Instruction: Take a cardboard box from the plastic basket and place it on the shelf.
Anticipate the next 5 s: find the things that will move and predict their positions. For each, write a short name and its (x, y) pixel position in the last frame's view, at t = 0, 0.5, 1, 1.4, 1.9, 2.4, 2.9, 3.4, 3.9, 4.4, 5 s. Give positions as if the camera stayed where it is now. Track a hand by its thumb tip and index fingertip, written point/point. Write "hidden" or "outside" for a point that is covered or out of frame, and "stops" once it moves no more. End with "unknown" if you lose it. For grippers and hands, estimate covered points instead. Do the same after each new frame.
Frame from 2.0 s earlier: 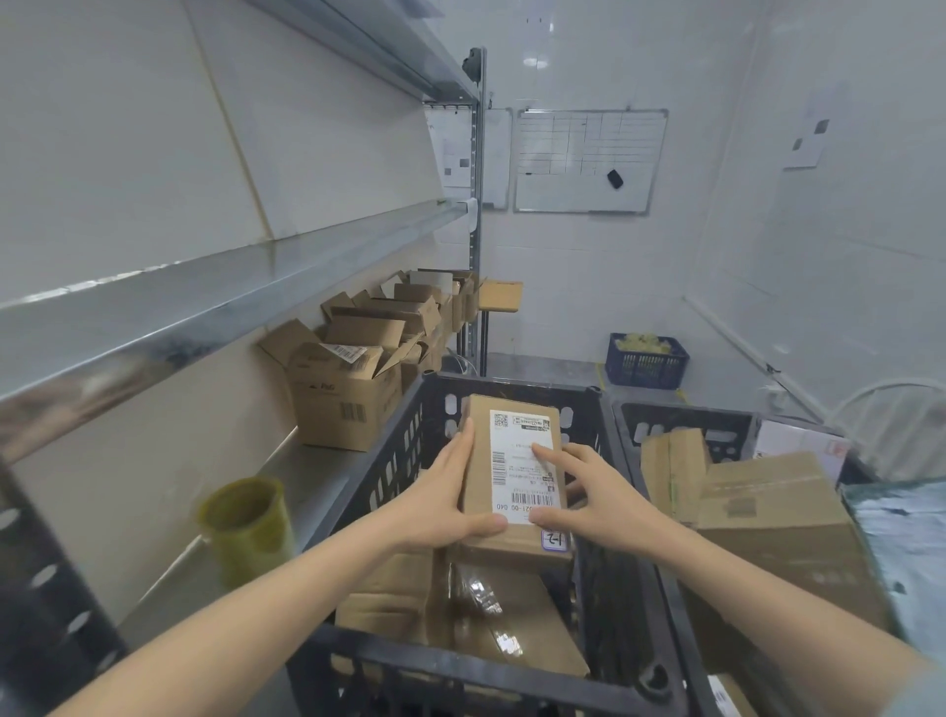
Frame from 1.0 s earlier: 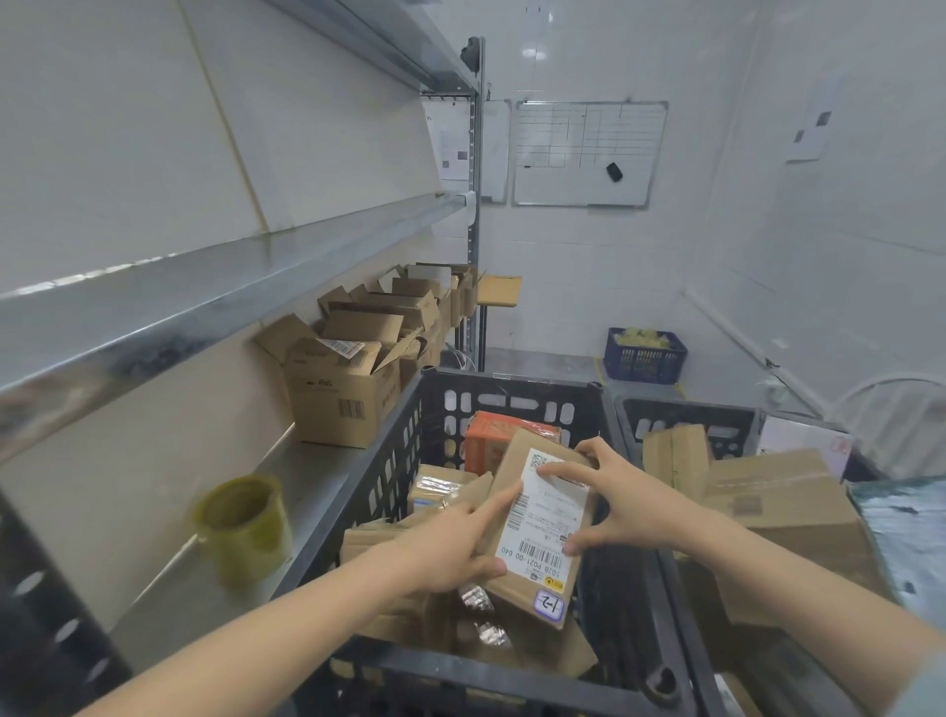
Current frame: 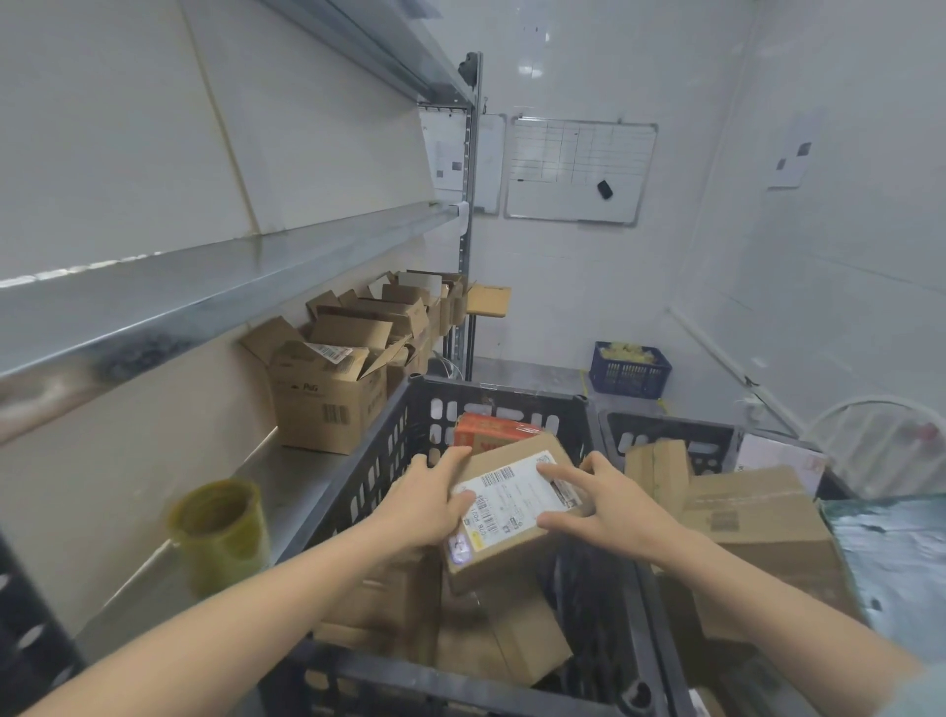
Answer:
small cardboard box with large white label, marked 1-2: (507, 506) (512, 509) (517, 510) (513, 482) (494, 466) (499, 481) (494, 475) (474, 472) (469, 468) (460, 444) (460, 448)
left hand: (475, 488)/(469, 442) (480, 489)/(485, 443) (483, 484)/(457, 425) (510, 515)/(480, 438) (507, 487)/(461, 422) (504, 526)/(466, 423) (489, 514)/(456, 415) (466, 512)/(439, 410) (474, 510)/(440, 417) (469, 496)/(435, 385) (477, 514)/(416, 368)
right hand: (537, 517)/(536, 460) (546, 532)/(528, 469) (546, 540)/(528, 466) (533, 516)/(541, 442) (518, 501)/(524, 442) (517, 513)/(517, 430) (510, 511)/(521, 417) (503, 512)/(514, 419) (492, 510)/(498, 423) (495, 483)/(519, 391) (517, 521)/(529, 388)

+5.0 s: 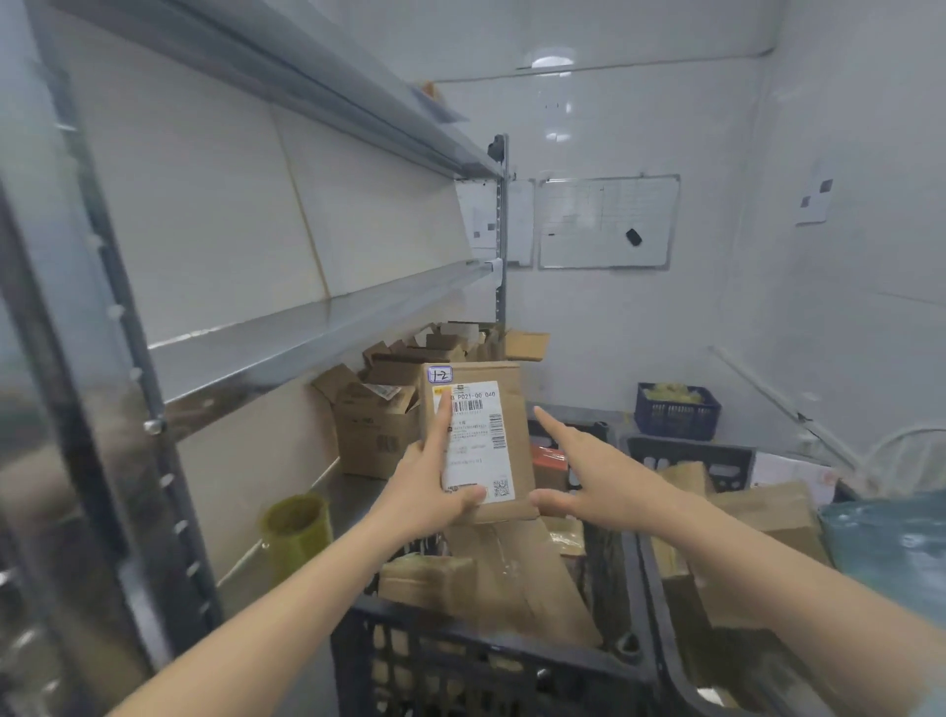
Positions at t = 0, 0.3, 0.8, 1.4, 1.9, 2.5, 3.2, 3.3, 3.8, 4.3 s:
small cardboard box with large white label, marked 1-2: (479, 442) (444, 461) outside hidden hidden hidden hidden hidden hidden hidden
left hand: (493, 491)/(447, 384) (468, 527)/(411, 400) unknown
right hand: (522, 496)/(531, 399) (514, 547)/(504, 411) outside unknown

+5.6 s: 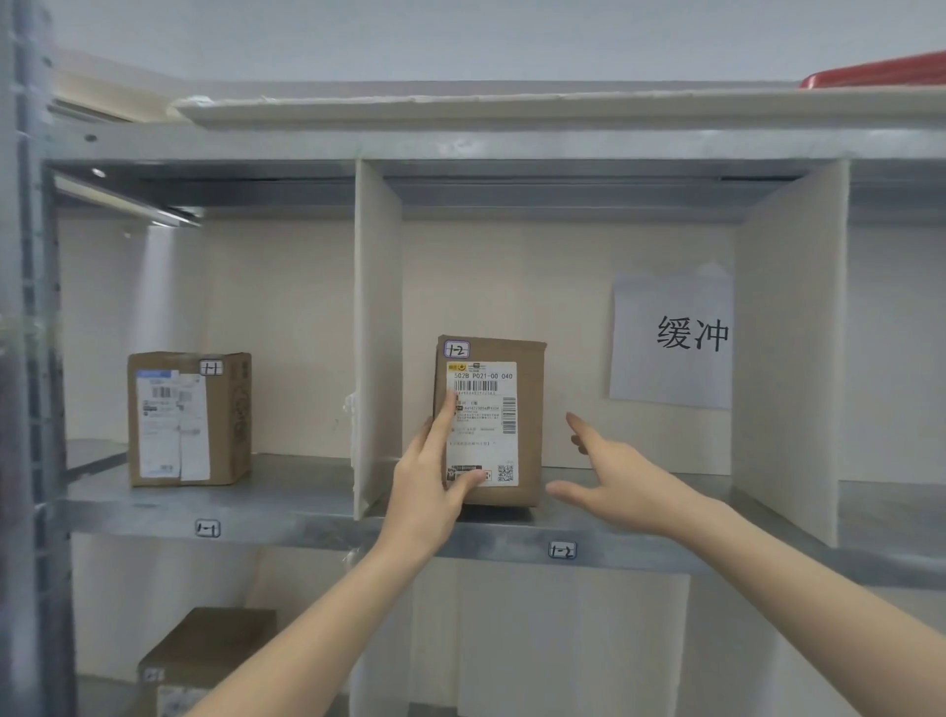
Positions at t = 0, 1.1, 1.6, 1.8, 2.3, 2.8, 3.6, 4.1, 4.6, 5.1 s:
left hand: (477, 473)/(451, 385) (530, 483)/(514, 414) (770, 568)/(751, 475) outside unknown
right hand: (542, 480)/(565, 403) (562, 493)/(581, 409) (828, 585)/(821, 490) outside unknown

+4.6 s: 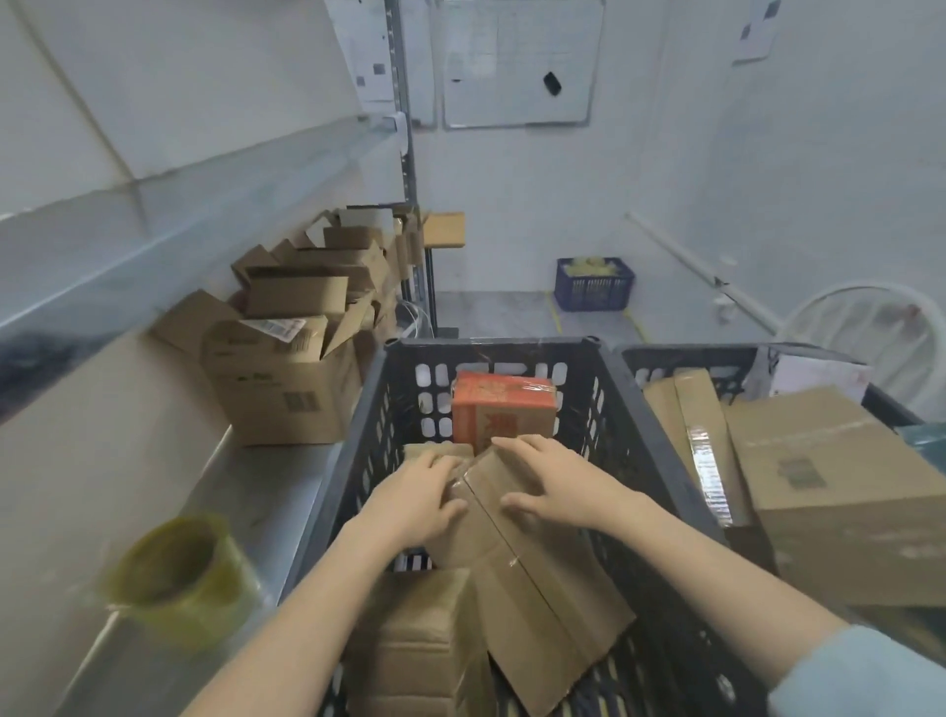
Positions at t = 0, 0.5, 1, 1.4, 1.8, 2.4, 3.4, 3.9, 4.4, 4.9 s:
larger taped cardboard box, marked 2-3: (529, 569) (522, 544) (481, 439) (489, 335) (490, 377) (484, 410) (476, 418) (471, 409) (476, 418) (479, 426)
left hand: (468, 499)/(463, 454) (462, 476)/(445, 450) (406, 371)/(404, 364) (430, 376)/(389, 318) (442, 411)/(396, 331) (449, 427)/(425, 387) (492, 497)/(422, 395) (491, 507)/(419, 381) (487, 510)/(426, 385) (490, 513)/(436, 397)
right hand: (499, 496)/(492, 432) (507, 486)/(506, 422) (519, 389)/(523, 351) (544, 378)/(562, 336) (523, 419)/(578, 340) (508, 443)/(542, 374) (508, 476)/(526, 381) (500, 491)/(528, 375) (498, 492)/(531, 378) (509, 487)/(526, 389)

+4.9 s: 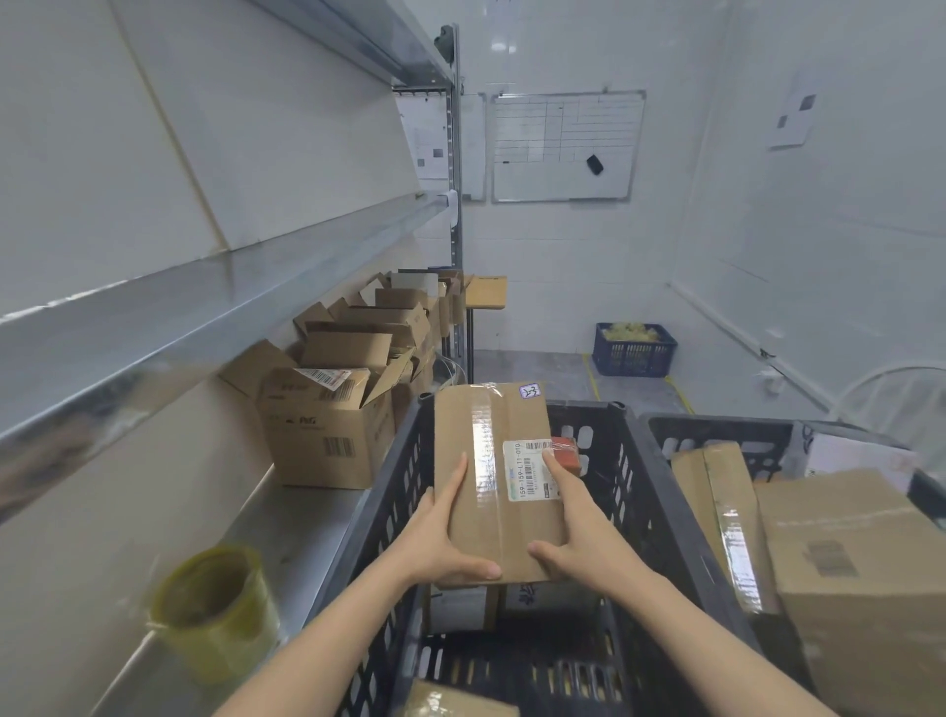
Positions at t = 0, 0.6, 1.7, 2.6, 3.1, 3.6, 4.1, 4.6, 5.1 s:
larger taped cardboard box, marked 2-3: (498, 482) (500, 486) (507, 478) (507, 475) (515, 473) (507, 468) (503, 469) (507, 445) (509, 428)
left hand: (503, 570)/(459, 451) (500, 572)/(461, 451) (513, 570)/(438, 437) (506, 558)/(432, 444) (515, 562)/(446, 435) (502, 546)/(432, 434) (506, 546)/(432, 430) (515, 526)/(432, 410) (512, 513)/(422, 394)
right hand: (524, 545)/(544, 449) (528, 528)/(554, 437) (532, 539)/(565, 451) (528, 541)/(566, 446) (534, 547)/(571, 437) (533, 532)/(568, 429) (535, 528)/(561, 427) (538, 510)/(568, 407) (556, 486)/(578, 379)

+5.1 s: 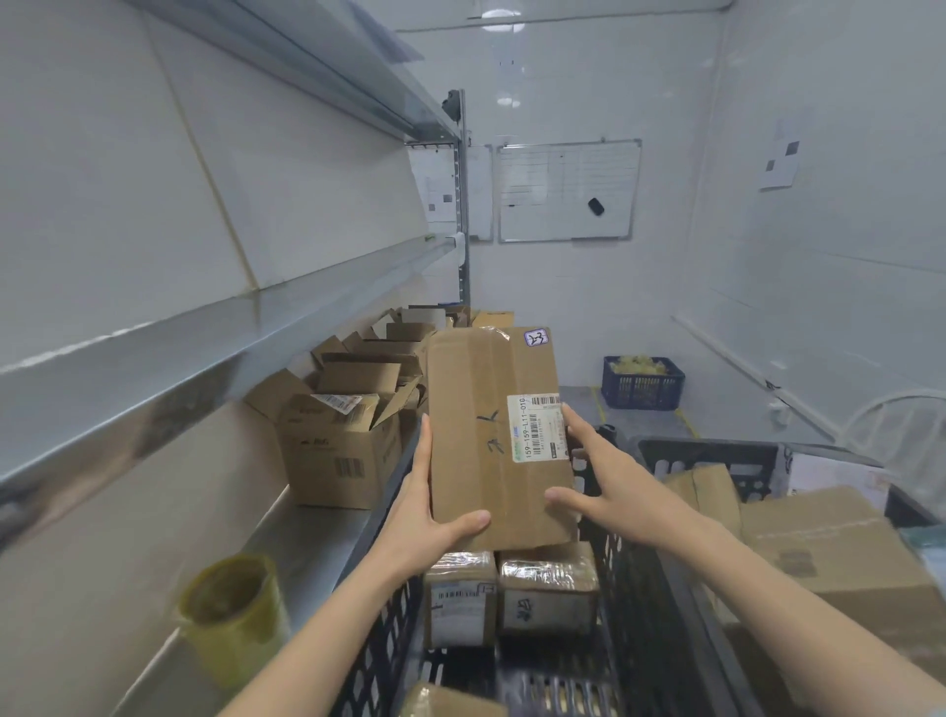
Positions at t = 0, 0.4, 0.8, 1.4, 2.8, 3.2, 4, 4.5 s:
larger taped cardboard box, marked 2-3: (498, 439) (480, 427) (277, 688) hidden hidden hidden hidden hidden
left hand: (499, 512)/(423, 408) (493, 533)/(373, 410) unknown
right hand: (540, 491)/(560, 397) (540, 493)/(543, 371) outside/(532, 445) unknown

